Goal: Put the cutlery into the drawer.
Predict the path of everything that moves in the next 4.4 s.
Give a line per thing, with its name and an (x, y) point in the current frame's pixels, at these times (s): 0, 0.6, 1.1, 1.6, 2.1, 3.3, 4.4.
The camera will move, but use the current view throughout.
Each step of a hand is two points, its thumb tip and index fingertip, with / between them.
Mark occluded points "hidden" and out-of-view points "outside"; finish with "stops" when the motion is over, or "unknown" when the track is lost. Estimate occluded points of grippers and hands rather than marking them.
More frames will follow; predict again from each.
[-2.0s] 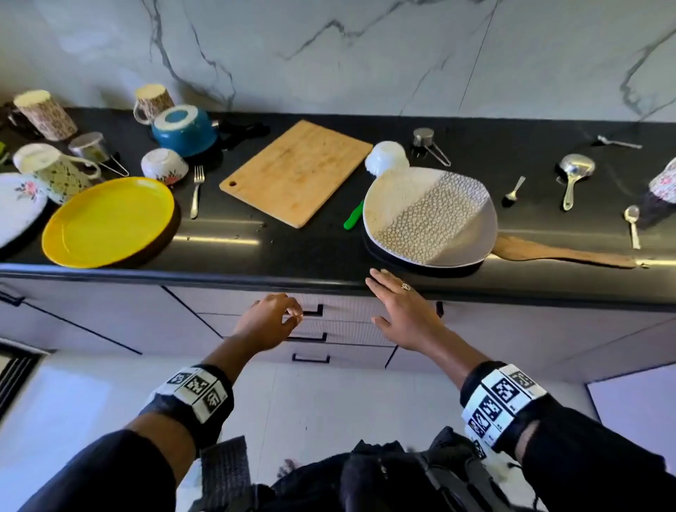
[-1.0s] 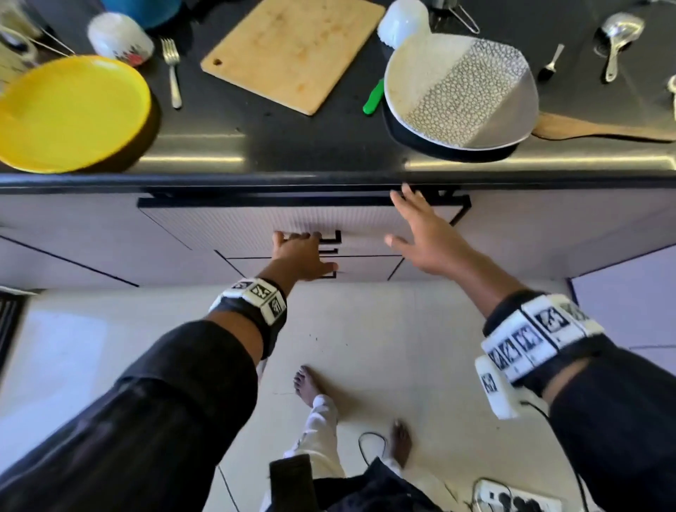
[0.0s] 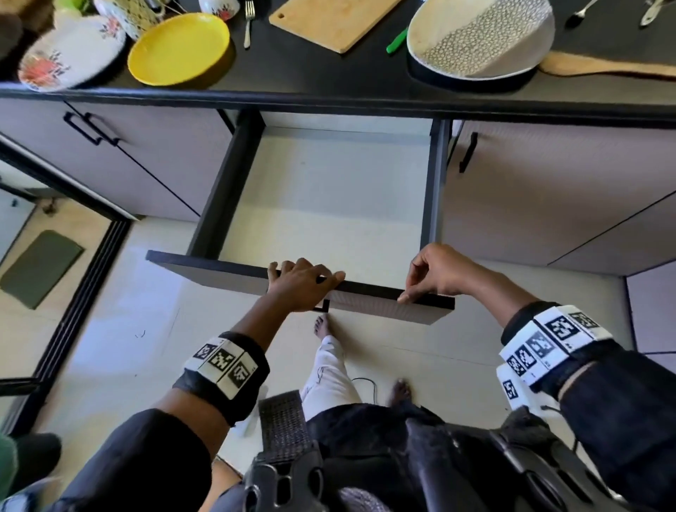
kitchen drawer: (325, 211) (325, 228) (340, 238) stops
steel fork: (248, 23) (248, 23) (248, 23) (248, 23) (258, 14) (117, 23) (124, 8)
left hand: (342, 275)/(329, 278) (339, 313)/(318, 315) (252, 93)/(247, 108) (255, 38)/(250, 30) (252, 38)/(249, 27) (107, 38)/(110, 45) (107, 33)/(108, 38)
right hand: (399, 304)/(410, 293) (381, 323)/(392, 321) (297, 90)/(304, 82) (305, 89)/(326, 69) (301, 77)/(327, 77) outside outside

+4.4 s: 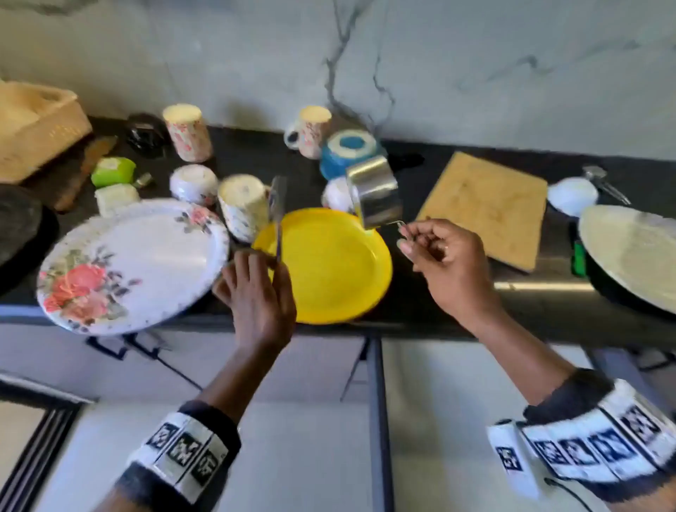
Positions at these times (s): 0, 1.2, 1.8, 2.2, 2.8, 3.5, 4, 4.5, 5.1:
steel fork: (279, 224) (411, 410) (393, 361) (400, 362) (396, 371) stops
large steel measuring cup with wire handle: (374, 193) (491, 428) (465, 388) (433, 364) (427, 362) (423, 352) (431, 359) (425, 362) (425, 362)
left hand: (274, 270)/(271, 274) (421, 430)/(430, 434) (425, 389)/(405, 381) (430, 408)/(416, 377) (380, 442)/(403, 415) (379, 450)/(401, 420) (396, 432)/(397, 416) (273, 435)/(270, 429) outside
right hand: (401, 242)/(402, 237) (521, 468)/(516, 476) (486, 422)/(485, 423) (457, 404)/(455, 402) (445, 394)/(449, 394) (437, 376)/(432, 354) (440, 394)/(442, 373) (315, 446)/(334, 398) (40, 331)/(48, 321)

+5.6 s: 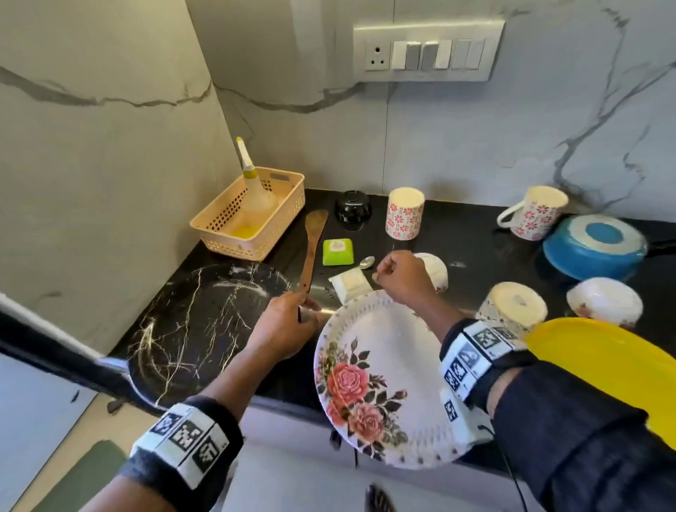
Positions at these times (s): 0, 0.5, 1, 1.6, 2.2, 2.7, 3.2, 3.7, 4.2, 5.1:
small steel spoon: (361, 266) (351, 273) (356, 236) (305, 238) (323, 253) (515, 412) outside outside outside outside
small white square bowl: (351, 285) (351, 285) (351, 285) (346, 281) (376, 259) (570, 475) outside outside outside outside
left hand: (321, 314)/(319, 310) (330, 288)/(330, 268) (358, 240)/(355, 251) (308, 236)/(313, 250) (325, 254)/(320, 267) (526, 427)/(510, 438) outside outside outside outside
right hand: (378, 274)/(379, 273) (369, 256)/(375, 253) (362, 219)/(362, 216) (336, 300)/(357, 267) (364, 281)/(386, 239) outside/(611, 456) outside outside outside outside

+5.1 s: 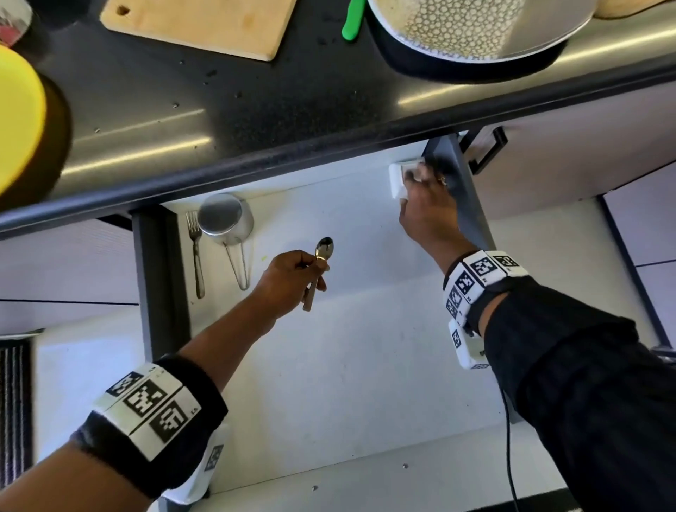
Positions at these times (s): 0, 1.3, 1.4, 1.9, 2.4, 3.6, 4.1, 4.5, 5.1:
small steel spoon: (317, 271) (269, 254) (270, 253) (216, 280) (210, 285) (214, 266) stops
left hand: (322, 259)/(325, 270) (237, 303)/(230, 292) (234, 306)/(225, 291) (207, 343)/(206, 311) (209, 385)/(211, 328) (214, 362)/(210, 313) (529, 280)/(514, 242) outside outside
right hand: (410, 202)/(410, 177) (258, 243)/(268, 239) (255, 244)/(266, 240) (206, 268)/(211, 263) (217, 300)/(210, 281) (228, 299)/(232, 260) (607, 241)/(609, 233) outside outside

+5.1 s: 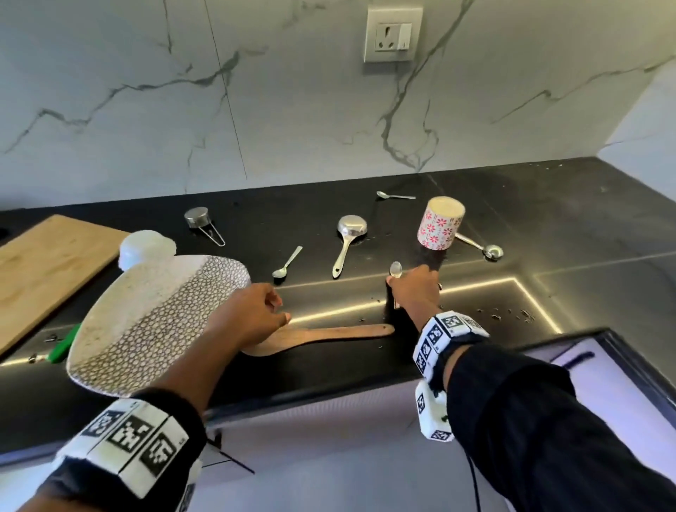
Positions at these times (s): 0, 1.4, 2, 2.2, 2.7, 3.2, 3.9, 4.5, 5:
small steel spoon: (287, 263) (252, 298) outside outside outside outside outside outside outside
small steel spoon: (396, 283) (345, 295) outside outside outside outside outside outside outside
left hand: (289, 316)/(279, 310) (249, 295)/(257, 279) outside outside outside outside outside outside outside
right hand: (392, 275)/(417, 274) (329, 284)/(340, 297) outside outside outside outside outside outside outside

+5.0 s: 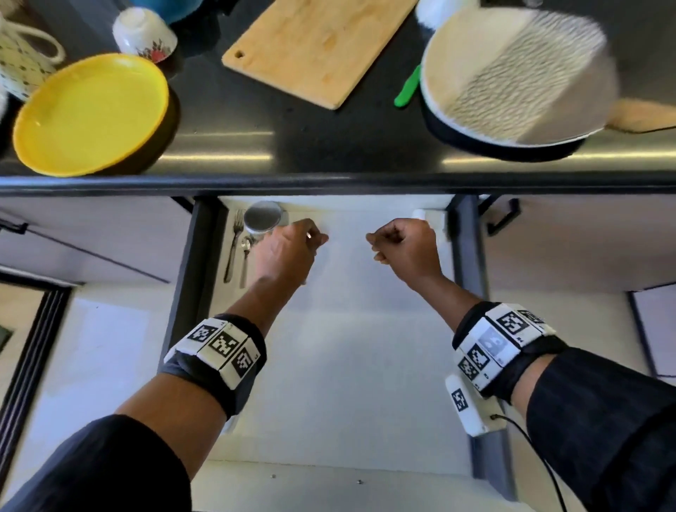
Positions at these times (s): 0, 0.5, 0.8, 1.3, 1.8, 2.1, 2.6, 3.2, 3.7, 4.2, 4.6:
wide steel serving spoon: outside outside outside outside outside outside outside (572, 247) (350, 295) (341, 262) (289, 268)
round steel measuring spoon: outside outside outside outside outside outside outside (654, 279) (380, 261) (371, 268) (349, 260)
left hand: (324, 235)/(316, 240) outside/(659, 183) outside outside outside outside outside (567, 290)/(568, 275) (346, 322)/(358, 319) (327, 271)/(326, 297) (278, 282)/(280, 296)
right hand: (373, 237)/(379, 245) outside outside outside outside outside outside outside/(642, 296) (370, 261)/(375, 262) (358, 271)/(371, 252) (343, 271)/(351, 254)

